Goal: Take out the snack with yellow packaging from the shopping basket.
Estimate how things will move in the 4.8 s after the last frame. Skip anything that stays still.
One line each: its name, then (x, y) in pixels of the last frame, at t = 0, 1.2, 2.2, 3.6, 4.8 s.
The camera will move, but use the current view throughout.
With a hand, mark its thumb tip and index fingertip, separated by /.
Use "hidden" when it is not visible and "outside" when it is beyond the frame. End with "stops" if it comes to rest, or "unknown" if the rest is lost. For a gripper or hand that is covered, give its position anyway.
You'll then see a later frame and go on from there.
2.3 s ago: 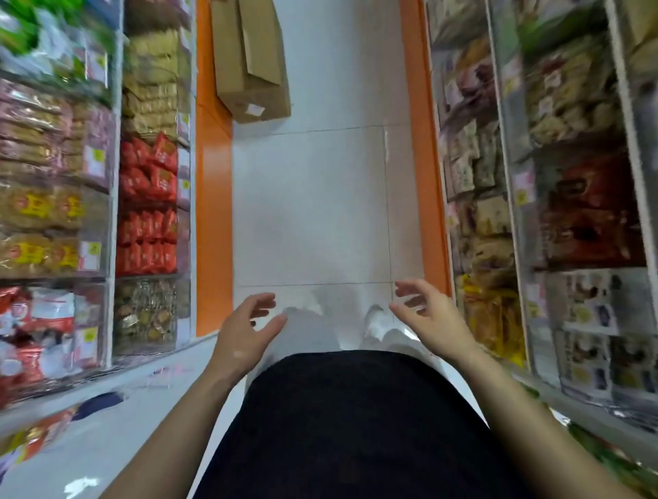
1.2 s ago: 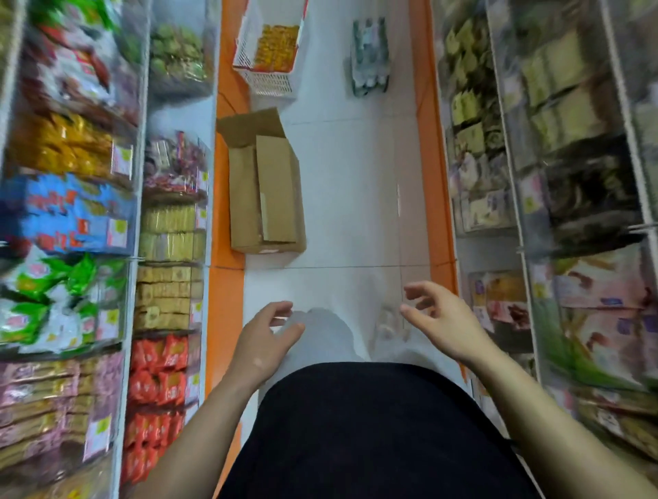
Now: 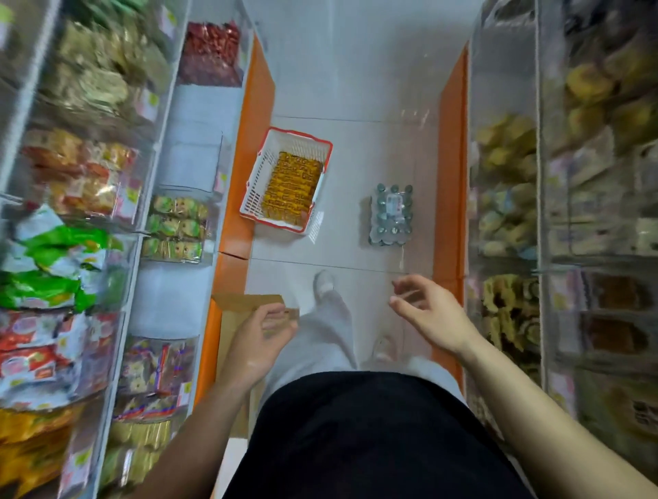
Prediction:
left hand: (295, 323)/(285, 308) (302, 90)/(291, 90) (266, 196)/(258, 206) (263, 197)/(259, 197) (254, 150)/(242, 162)
right hand: (389, 298)/(391, 285) (340, 37)/(337, 37) (270, 186)/(261, 187) (269, 196)/(258, 189) (242, 137)/(252, 153)

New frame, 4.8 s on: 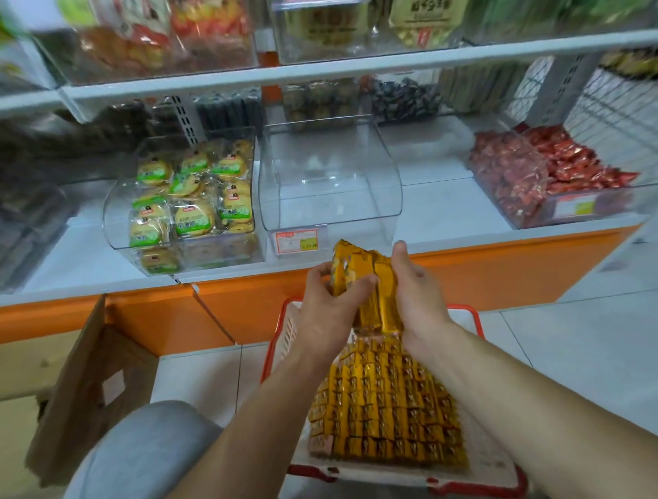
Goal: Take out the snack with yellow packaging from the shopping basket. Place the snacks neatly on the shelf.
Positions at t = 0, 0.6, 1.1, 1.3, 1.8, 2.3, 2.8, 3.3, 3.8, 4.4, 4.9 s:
yellow snack packet: (387, 293) (457, 260) (359, 192) (305, 174) (282, 168) (271, 160) stops
yellow snack packet: (364, 290) (380, 242) (281, 212) (244, 209) (244, 209) (244, 204) (284, 194) (313, 165) (299, 167) (282, 154) (282, 154)
yellow snack packet: (350, 283) (394, 231) (276, 192) (227, 187) (218, 185) (214, 177) (252, 190) (232, 190) (231, 188) (251, 188) (311, 184)
yellow snack packet: (340, 271) (362, 221) (261, 189) (221, 187) (217, 189) (213, 180) (239, 180) (221, 180) (228, 182) (245, 180) (284, 182)
left hand: (373, 276)/(343, 265) (403, 223)/(366, 212) (292, 198)/(262, 178) (252, 194)/(221, 174) (249, 198)/(212, 173) (244, 187)/(211, 170) (255, 178)/(247, 174) (239, 193)/(215, 169) (247, 191)/(217, 165) (266, 191)/(246, 171) (304, 198)/(300, 183)
right hand: (392, 239)/(372, 279) (459, 215)/(418, 227) (355, 192)/(362, 181) (300, 178)/(305, 164) (282, 165)/(279, 153) (274, 165)/(269, 158) (272, 206)/(277, 168) (312, 171)/(318, 151) (300, 159)/(294, 155) (282, 177)/(273, 163) (324, 177)/(325, 169)

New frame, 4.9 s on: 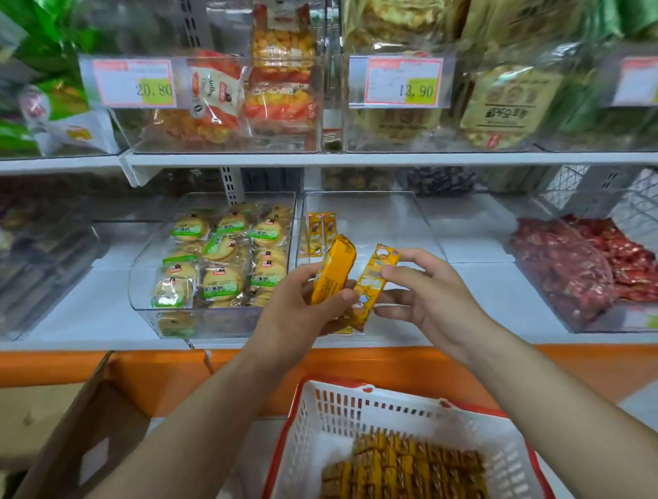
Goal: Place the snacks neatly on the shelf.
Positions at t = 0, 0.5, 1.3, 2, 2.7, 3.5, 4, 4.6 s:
yellow snack packet: (371, 286) (365, 315) (345, 232) stops
yellow snack packet: (333, 271) (319, 262) (288, 265) (317, 274) (330, 258) (357, 234) stops
left hand: (353, 291)/(350, 273) (337, 274)/(331, 266) (294, 271)/(282, 250) (325, 288)/(313, 259) (321, 268)/(305, 246) (307, 287)/(287, 259) (357, 358)/(349, 342) (363, 469)/(349, 443)
right hand: (377, 268)/(377, 258) (349, 299)/(359, 298) (347, 229)/(350, 216) (330, 260)/(320, 246) (331, 245)/(326, 226) (357, 226)/(363, 211) (391, 333)/(393, 326) (370, 475)/(367, 457)

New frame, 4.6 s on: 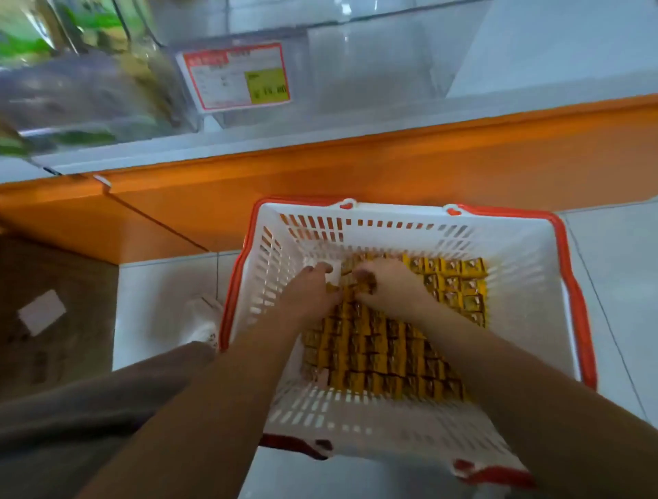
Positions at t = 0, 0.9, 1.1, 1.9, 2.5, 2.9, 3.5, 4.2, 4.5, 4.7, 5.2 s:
yellow snack packet: hidden hidden hidden (486, 166) (511, 91) (499, 22) outside outside outside outside outside
yellow snack packet: hidden hidden hidden (426, 203) (448, 27) outside outside outside outside outside outside
yellow snack packet: hidden hidden hidden (393, 169) outside outside outside outside outside outside outside
yellow snack packet: hidden hidden hidden (363, 115) outside outside outside outside outside outside outside
left hand: (346, 291)/(331, 268) (326, 287)/(324, 273) (334, 277)/(332, 263) (447, 136)/(386, 106) unknown
right hand: (354, 296)/(352, 279) (338, 309)/(347, 276) (334, 289)/(339, 270) outside/(394, 116) outside outside outside outside outside outside outside

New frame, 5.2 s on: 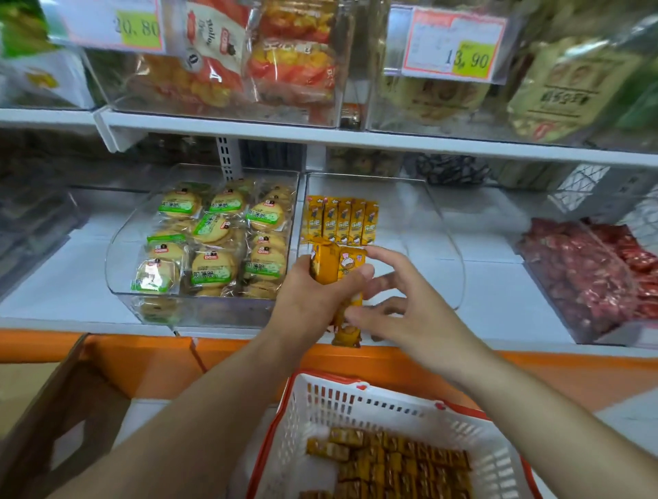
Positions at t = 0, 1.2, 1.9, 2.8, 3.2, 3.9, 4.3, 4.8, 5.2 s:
yellow snack packet: (350, 295) (389, 224) stops
yellow snack packet: (338, 285) (307, 264) (339, 274) (417, 308) (418, 291) (405, 222) (406, 229) stops
yellow snack packet: (325, 263) (285, 239) (315, 255) (374, 285) (351, 266) (344, 259) (346, 260) (414, 284) (421, 304)
left hand: (368, 268)/(352, 265) (307, 246)/(296, 233) (337, 258)/(329, 244) (400, 282)/(396, 272) (374, 273)/(353, 250) (360, 265)/(344, 245) (366, 269)/(349, 245) (426, 308)/(411, 271) (415, 283)/(405, 262)
right hand: (342, 315)/(360, 249) (396, 219)/(394, 208) (378, 252)/(372, 225) (414, 330)/(423, 301) (425, 292)/(438, 260) (405, 218)/(402, 202) (410, 214)/(410, 199) (431, 281)/(431, 261) (430, 300)/(435, 300)

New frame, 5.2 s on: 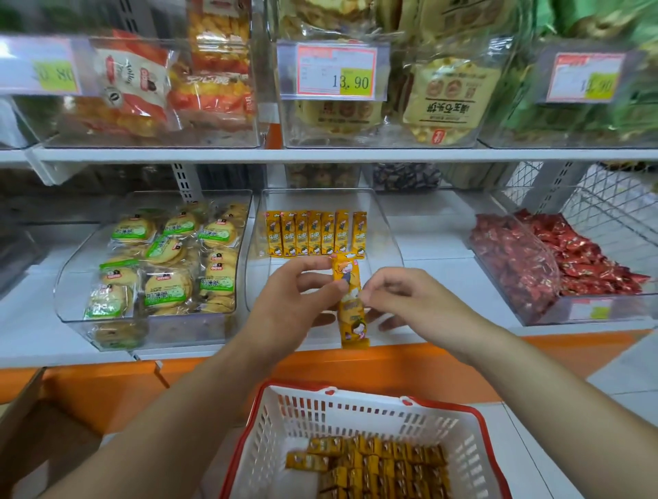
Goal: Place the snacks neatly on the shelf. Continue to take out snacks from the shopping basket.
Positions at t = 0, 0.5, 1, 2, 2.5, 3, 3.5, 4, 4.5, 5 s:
yellow snack packet: (359, 234) (359, 234) (359, 234) (342, 232) (341, 233) hidden hidden hidden (347, 220) (347, 220)
yellow snack packet: (351, 299) (400, 242) (372, 226) (354, 226) (355, 233) (355, 232) (356, 232) (356, 233) (359, 220) (359, 220)
left hand: (343, 281)/(336, 263) (356, 231)/(355, 224) (358, 247)/(354, 211) (340, 225)/(340, 211) (338, 222)/(339, 212) (353, 239)/(356, 205) (347, 242)/(348, 213) (355, 242)/(352, 213) (259, 255)/(249, 217) (243, 280)/(244, 259)
right hand: (357, 294)/(362, 294) (406, 231)/(408, 208) (374, 218)/(372, 203) (359, 220)/(367, 214) (361, 211)/(360, 209) (359, 260)/(363, 207) (363, 271)/(379, 219) (362, 271)/(380, 219) (331, 254)/(332, 233) (302, 258)/(310, 255)

